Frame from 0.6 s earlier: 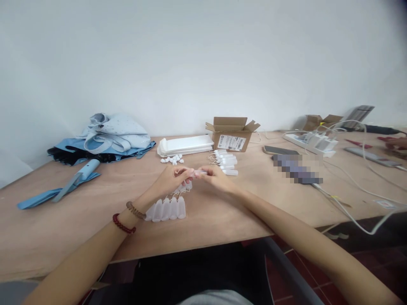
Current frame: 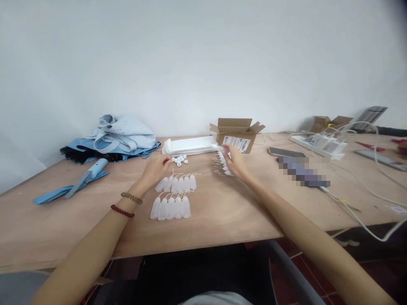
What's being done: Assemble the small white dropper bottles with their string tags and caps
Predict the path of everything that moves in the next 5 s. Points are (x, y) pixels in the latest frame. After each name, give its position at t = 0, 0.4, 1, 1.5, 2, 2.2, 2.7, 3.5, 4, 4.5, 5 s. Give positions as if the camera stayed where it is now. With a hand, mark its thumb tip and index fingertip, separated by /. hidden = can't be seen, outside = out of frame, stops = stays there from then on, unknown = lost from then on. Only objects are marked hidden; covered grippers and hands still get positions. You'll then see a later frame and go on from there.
small white dropper bottle: (193, 183) (193, 183) (193, 183) (196, 181) (196, 166) (194, 168) (193, 172) (193, 174) (194, 174) (200, 172) (200, 169)
small white bottle cap: hidden hidden hidden (175, 160) (185, 162) (186, 163) (188, 165) (188, 168) (188, 169) (192, 171) (192, 166)
left hand: (173, 162)/(174, 164) (175, 162)/(180, 162) (179, 166)/(182, 170) (178, 163)/(180, 162) (188, 167)/(189, 163) (189, 167)/(189, 165) (190, 171)/(191, 167) (191, 172)/(192, 169) (190, 173)/(191, 169) (195, 173)/(194, 168) (195, 172)/(195, 174)
right hand: (223, 153)/(220, 148) (233, 152)/(227, 152) (198, 180)/(192, 179) (196, 183)/(196, 186) (199, 177)/(196, 177) (198, 179)/(197, 180) (197, 182)/(198, 181) (197, 181)/(199, 181) (200, 180)/(200, 178) (204, 168)/(205, 169) (205, 164)/(208, 167)

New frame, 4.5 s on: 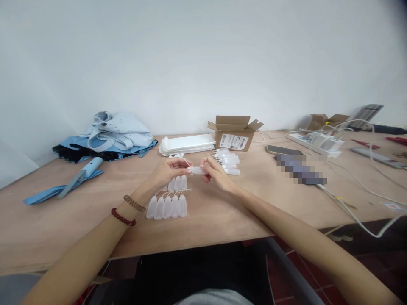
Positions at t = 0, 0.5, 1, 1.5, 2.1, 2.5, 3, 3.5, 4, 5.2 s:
small white dropper bottle: (196, 170) (197, 167) (196, 170) (196, 170) (195, 167) (196, 166) (195, 168) (196, 168) (193, 170) (225, 157)
left hand: (192, 171)/(191, 166) (193, 171)/(193, 173) (192, 171)/(195, 168) (193, 168)/(192, 175) (190, 164)/(189, 175) (191, 165)/(190, 172) (190, 165)/(189, 173) (191, 167)/(188, 176) (190, 172)/(191, 173) (160, 164)/(166, 157)
right hand: (201, 166)/(203, 167) (203, 162)/(205, 165) (201, 164)/(203, 166) (201, 163)/(203, 166) (197, 170)/(198, 166) (198, 169)/(196, 165) (198, 169)/(197, 173) (197, 170)/(198, 172) (198, 170)/(202, 177) (232, 156)/(230, 159)

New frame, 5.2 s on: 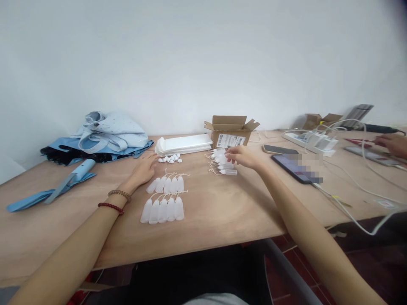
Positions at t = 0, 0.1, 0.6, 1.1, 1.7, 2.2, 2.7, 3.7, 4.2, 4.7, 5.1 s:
small white dropper bottle: (179, 208) (179, 208) (179, 208) (179, 208) (179, 208) (179, 208) (180, 210) (187, 172) (188, 173) stops
small white bottle cap: hidden hidden hidden hidden hidden hidden (159, 165) (184, 167) stops
left hand: (156, 166)/(162, 158) (157, 167)/(164, 160) (154, 170)/(164, 163) (156, 166)/(164, 163) (156, 164)/(160, 162) (157, 166)/(162, 164) (157, 168)/(163, 165) (183, 166)/(184, 162) (185, 169)/(184, 159) stops
right hand: (229, 157)/(227, 160) (230, 157)/(228, 160) (228, 162)/(228, 160) (232, 166)/(231, 163) (228, 166)/(231, 162) (193, 188)/(193, 182) (183, 211)/(179, 211) (194, 187)/(185, 185) (196, 183)/(188, 184) (196, 172)/(191, 174) (196, 168)/(197, 170)

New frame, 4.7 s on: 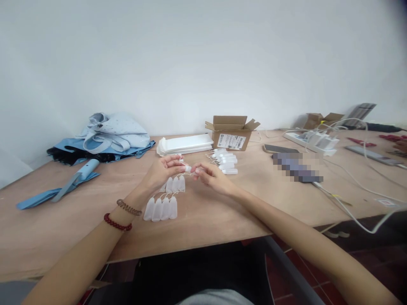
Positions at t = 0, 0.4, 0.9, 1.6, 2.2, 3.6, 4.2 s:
left hand: (187, 168)/(184, 158) (188, 169)/(186, 160) (189, 172)/(186, 165) (190, 169)/(188, 174) (191, 173)/(188, 169) (190, 176)/(191, 173) (191, 175)/(192, 176)

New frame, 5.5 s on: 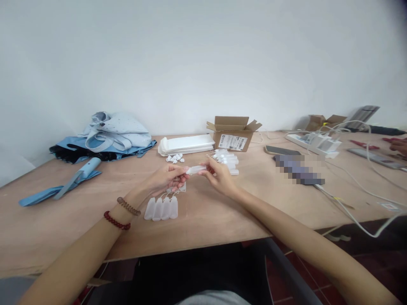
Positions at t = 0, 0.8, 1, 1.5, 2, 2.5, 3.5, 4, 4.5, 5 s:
small white dropper bottle: (195, 170) (194, 171) (194, 169) (196, 170) (196, 169) (221, 147) (229, 141) (221, 149) hidden hidden
small white dropper bottle: (183, 186) (183, 186) (183, 186) (183, 186) (183, 186) (183, 186) (183, 186) (182, 183) (191, 176) (190, 169)
small white bottle cap: hidden hidden hidden hidden hidden hidden (186, 158) (178, 161) (181, 163) (186, 166)
left hand: (191, 169)/(188, 180) (191, 174)/(190, 178) (191, 168)/(190, 179) (194, 168)/(188, 182) (192, 169)/(189, 176) (172, 160)/(174, 159) (186, 161)/(188, 159) (180, 163)/(179, 160) (182, 164)/(183, 164) (188, 165)/(190, 163)
right hand: (199, 171)/(200, 169) (199, 169)/(202, 173) (199, 166)/(201, 170) (200, 167)/(202, 172) (200, 165)/(203, 169) (226, 145)/(225, 144) (234, 138)/(231, 137) (185, 184)/(180, 183) (191, 181)/(189, 181) (197, 180)/(191, 179)

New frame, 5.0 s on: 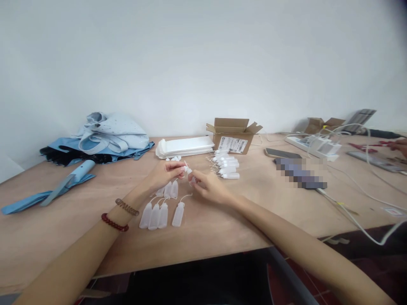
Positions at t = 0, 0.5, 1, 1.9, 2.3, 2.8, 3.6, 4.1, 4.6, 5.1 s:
small white dropper bottle: (189, 173) (189, 174) (193, 170) (192, 170) (189, 169) (194, 174) (192, 175) (201, 159) (226, 147) (222, 153)
left hand: (187, 169)/(189, 166) (188, 171)/(188, 169) (186, 169)/(187, 167) (189, 169)/(186, 176) (186, 162)/(184, 180) (190, 170)/(185, 180) (192, 171)/(184, 181) (183, 162)/(177, 170) (165, 163)/(165, 166) (161, 164)/(171, 161)
right hand: (197, 183)/(190, 183) (199, 183)/(195, 183) (197, 168)/(200, 169) (199, 165)/(199, 168) (193, 174)/(194, 170) (196, 168)/(204, 179) (192, 171)/(199, 182) (205, 156)/(204, 164) (233, 147)/(227, 140) (203, 170)/(198, 171)

